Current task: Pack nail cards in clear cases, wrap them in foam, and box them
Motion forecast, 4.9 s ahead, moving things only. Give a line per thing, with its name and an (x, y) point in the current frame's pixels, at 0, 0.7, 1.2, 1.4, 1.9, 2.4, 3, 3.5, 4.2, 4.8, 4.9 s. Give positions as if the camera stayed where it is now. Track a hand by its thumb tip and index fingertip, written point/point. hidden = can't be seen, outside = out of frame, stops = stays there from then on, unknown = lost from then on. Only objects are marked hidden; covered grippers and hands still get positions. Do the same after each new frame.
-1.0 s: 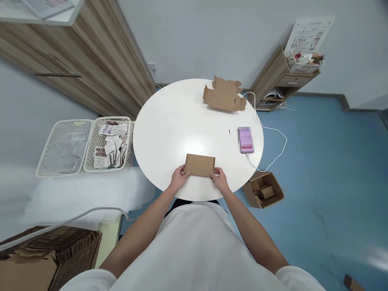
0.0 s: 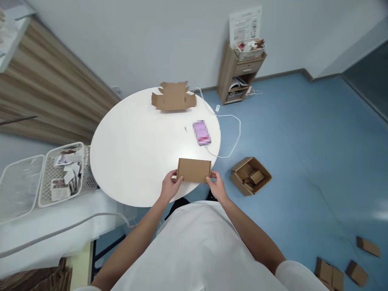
small folded brown cardboard box: (194, 171) (284, 181) (247, 171) stops
white card of pink press-on nails: hidden hidden hidden hidden hidden hidden hidden hidden (58, 177) (77, 186) (89, 185)
left hand: (182, 178)/(179, 170) (269, 183)/(268, 170) (243, 185)/(242, 179) (227, 183)/(226, 176) (130, 212)/(133, 211) (97, 220)/(103, 215) (59, 206)/(60, 202) (65, 188)/(65, 182) (62, 187)/(61, 181) (69, 192)/(71, 192) (82, 192)/(84, 191)
right hand: (207, 178)/(209, 173) (284, 200)/(290, 199) (262, 201)/(262, 198) (245, 188)/(243, 185) (154, 202)/(157, 197) (119, 201)/(125, 197) (73, 196)/(78, 194) (53, 191)/(60, 184) (59, 186)/(64, 180) (78, 188)/(88, 180) (92, 187)/(100, 182)

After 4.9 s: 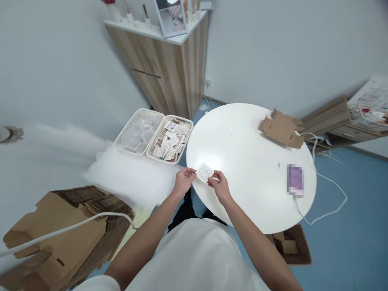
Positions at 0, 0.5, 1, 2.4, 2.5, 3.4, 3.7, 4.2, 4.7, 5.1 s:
white card of pink press-on nails: (204, 172) (251, 195) (253, 198) (254, 195) (251, 192) (201, 159) (199, 156) (198, 155) (199, 147) (199, 147)
left hand: (197, 174)/(195, 173) (248, 197)/(244, 196) (248, 199)/(245, 203) (249, 203)/(251, 184) (245, 200)/(247, 181) (195, 165)/(198, 153) (193, 163)/(195, 151) (193, 166)/(193, 153) (194, 157)/(193, 145) (194, 157)/(193, 145)
right hand: (210, 178)/(211, 174) (258, 204)/(255, 204) (261, 210)/(264, 200) (262, 207)/(261, 188) (259, 204)/(258, 186) (206, 166)/(208, 154) (203, 163)/(204, 152) (200, 164)/(205, 156) (199, 155)/(205, 148) (198, 156)/(204, 148)

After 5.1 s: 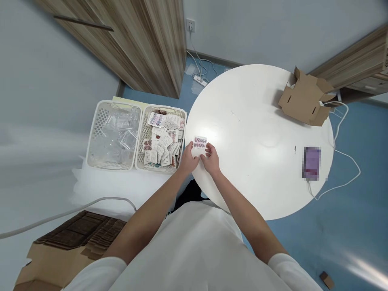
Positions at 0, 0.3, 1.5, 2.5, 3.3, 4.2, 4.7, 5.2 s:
clear hinged plastic case: hidden hidden hidden hidden hidden (140, 216) (214, 253) (277, 231)
left hand: (196, 157)/(192, 141) (195, 166)/(193, 150) (195, 223)/(192, 212) (121, 207)/(118, 198) (101, 162)/(93, 150) (126, 222)/(126, 208) (209, 264)/(206, 252) (276, 245)/(266, 228)
right hand: (202, 156)/(207, 143) (208, 167)/(211, 157) (212, 219)/(207, 209) (130, 205)/(131, 193) (106, 170)/(113, 152) (150, 225)/(153, 196) (229, 250)/(228, 233) (291, 243)/(287, 224)

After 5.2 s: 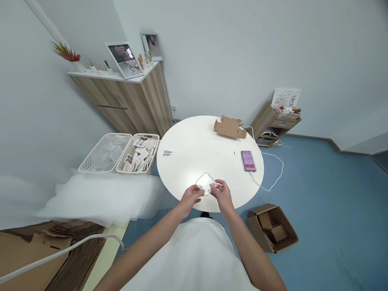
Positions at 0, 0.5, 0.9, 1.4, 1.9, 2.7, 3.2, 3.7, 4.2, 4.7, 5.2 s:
clear hinged plastic case: (206, 184) (217, 177) (216, 176) (220, 176) (225, 182) (231, 181) (228, 175) (221, 176) (215, 182) (214, 183) (214, 176)
left hand: (204, 190)/(203, 189) (214, 178)/(211, 178) (216, 186)/(210, 166) (219, 185)/(216, 167) (227, 194)/(222, 173) (231, 193)/(226, 172) (222, 190)/(220, 181) (218, 190)/(215, 182) (212, 193)/(209, 186) (210, 195)/(206, 188) (210, 191)/(206, 184)
right hand: (213, 186)/(215, 181) (227, 177)/(226, 171) (223, 180)/(225, 173) (226, 191)/(228, 169) (232, 194)/(231, 176) (239, 188)/(237, 175) (237, 171)/(231, 171) (231, 178)/(228, 172) (225, 190)/(222, 183) (221, 191)/(220, 185) (220, 186)/(220, 182)

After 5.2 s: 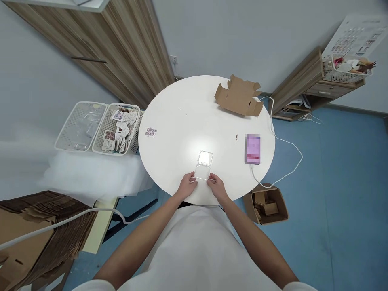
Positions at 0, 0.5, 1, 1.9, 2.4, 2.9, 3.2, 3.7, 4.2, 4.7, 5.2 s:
white card of pink press-on nails: (151, 132) (151, 132) (151, 132) (151, 132) (150, 132) (155, 134) (153, 135) (170, 159) (201, 172) stops
left hand: (196, 182)/(194, 173) (196, 183)/(194, 172) (190, 188)/(187, 178) (143, 172)/(145, 166) (144, 135)/(146, 127) (146, 136)/(150, 129) (145, 138)/(149, 129) (163, 165)/(166, 150) (195, 179)/(199, 166) (196, 176)/(201, 164) (195, 177)/(198, 174)
right hand: (208, 182)/(210, 174) (208, 182)/(211, 172) (207, 184)/(211, 174) (175, 170)/(182, 162) (156, 144)/(160, 134) (156, 141)/(158, 130) (156, 142)/(158, 129) (175, 166)/(176, 150) (205, 181)/(208, 166) (207, 178)/(208, 164) (206, 181)/(209, 165)

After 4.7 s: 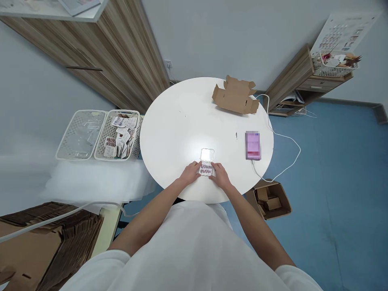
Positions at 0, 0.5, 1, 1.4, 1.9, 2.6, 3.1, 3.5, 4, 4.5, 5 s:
white card of pink press-on nails: (206, 169) (205, 171) (180, 174) (168, 178) (174, 182) (168, 184) (175, 183) (182, 186) (185, 179) (165, 167) (155, 150)
clear hinged plastic case: (207, 162) (205, 165) (180, 167) (168, 170) (173, 176) (164, 184) (171, 185) (179, 187) (183, 179) (163, 166) (152, 149)
left hand: (200, 175)/(203, 163) (199, 177)/(201, 173) (172, 172)/(175, 171) (157, 178)/(162, 175) (161, 182)/(166, 178) (155, 185)/(162, 179) (159, 183)/(168, 179) (171, 196)/(176, 179) (175, 188)/(178, 175) (162, 174)/(157, 167) (150, 157)/(149, 150)
right hand: (211, 177)/(211, 163) (210, 180)/(212, 164) (186, 180)/(191, 164) (172, 171)/(175, 164) (184, 179)/(180, 172) (177, 181)/(175, 175) (177, 196)/(184, 186) (182, 199)/(191, 190) (187, 190)/(193, 180) (169, 174)/(172, 164) (156, 156)/(161, 148)

